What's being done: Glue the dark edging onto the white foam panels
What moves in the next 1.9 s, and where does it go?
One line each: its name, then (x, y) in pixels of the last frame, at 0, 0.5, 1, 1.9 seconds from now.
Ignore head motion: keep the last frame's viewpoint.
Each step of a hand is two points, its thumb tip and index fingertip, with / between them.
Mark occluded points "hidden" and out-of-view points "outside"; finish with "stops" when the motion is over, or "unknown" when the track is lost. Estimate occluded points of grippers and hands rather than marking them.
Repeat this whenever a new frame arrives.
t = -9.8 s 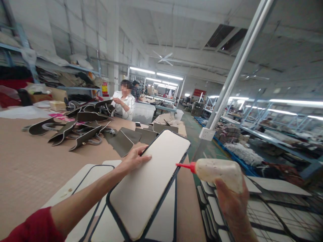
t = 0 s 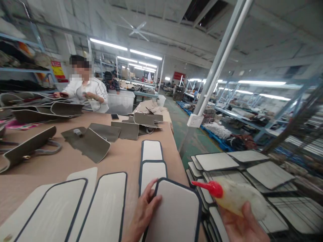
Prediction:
glue squeeze bottle with red nozzle: (236, 196) (285, 207) outside outside
white foam panel with dark edging: (174, 216) outside outside outside
left hand: (161, 194)/(159, 180) (179, 234)/(180, 222) outside outside
right hand: (248, 194)/(241, 189) (311, 220)/(282, 179) unknown

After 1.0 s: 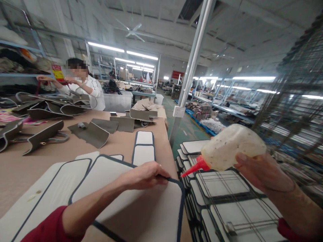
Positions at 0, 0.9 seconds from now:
glue squeeze bottle with red nozzle: (231, 149) (201, 147)
white foam panel with dark edging: (130, 200) (125, 189)
left hand: (164, 184)/(167, 191) (151, 180)/(157, 186)
right hand: (234, 151)/(222, 138) (203, 146)/(196, 137)

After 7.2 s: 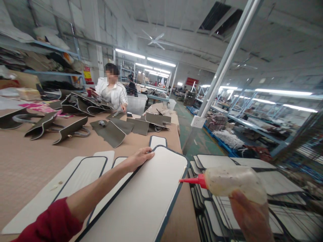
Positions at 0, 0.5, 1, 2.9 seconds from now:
glue squeeze bottle with red nozzle: (232, 183) (234, 175) (219, 198) (217, 188)
white foam panel with dark edging: (144, 198) (139, 200) (135, 204) (142, 195)
left hand: (159, 154)/(153, 156) (157, 153)/(152, 155) (155, 153)/(149, 154) (155, 143)/(152, 143)
right hand: (230, 185)/(235, 173) (230, 177)/(239, 167) (219, 199)/(223, 181) (212, 191)/(218, 173)

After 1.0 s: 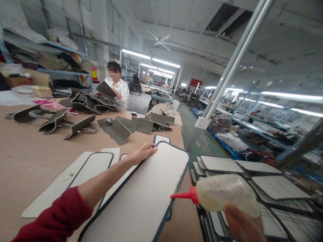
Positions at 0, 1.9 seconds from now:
glue squeeze bottle with red nozzle: (225, 194) (223, 184)
white foam panel with dark edging: (144, 196) (149, 189)
left hand: (163, 150)/(156, 151) (161, 141)/(158, 141)
right hand: (225, 195)/(228, 179) (218, 187)/(224, 171)

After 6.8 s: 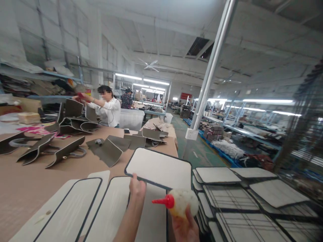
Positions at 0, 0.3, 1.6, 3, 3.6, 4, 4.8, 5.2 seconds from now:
glue squeeze bottle with red nozzle: (182, 202) (188, 204) (242, 199) (263, 228) (265, 233) (266, 237) (220, 214) (208, 210)
white foam panel with dark edging: (159, 170) (168, 183) (141, 188) (147, 218) (144, 237) (134, 215) (118, 212) (113, 212)
left hand: (133, 171)/(135, 164) (142, 187)/(145, 177) (158, 175)/(168, 166) (161, 198)/(175, 183) (163, 211)/(175, 190) (153, 194)/(164, 178) (138, 180)/(147, 169) (134, 179)/(144, 169)
right hand: (191, 208)/(184, 202) (195, 205)/(190, 200) (245, 203)/(246, 191) (263, 235)/(252, 200) unknown

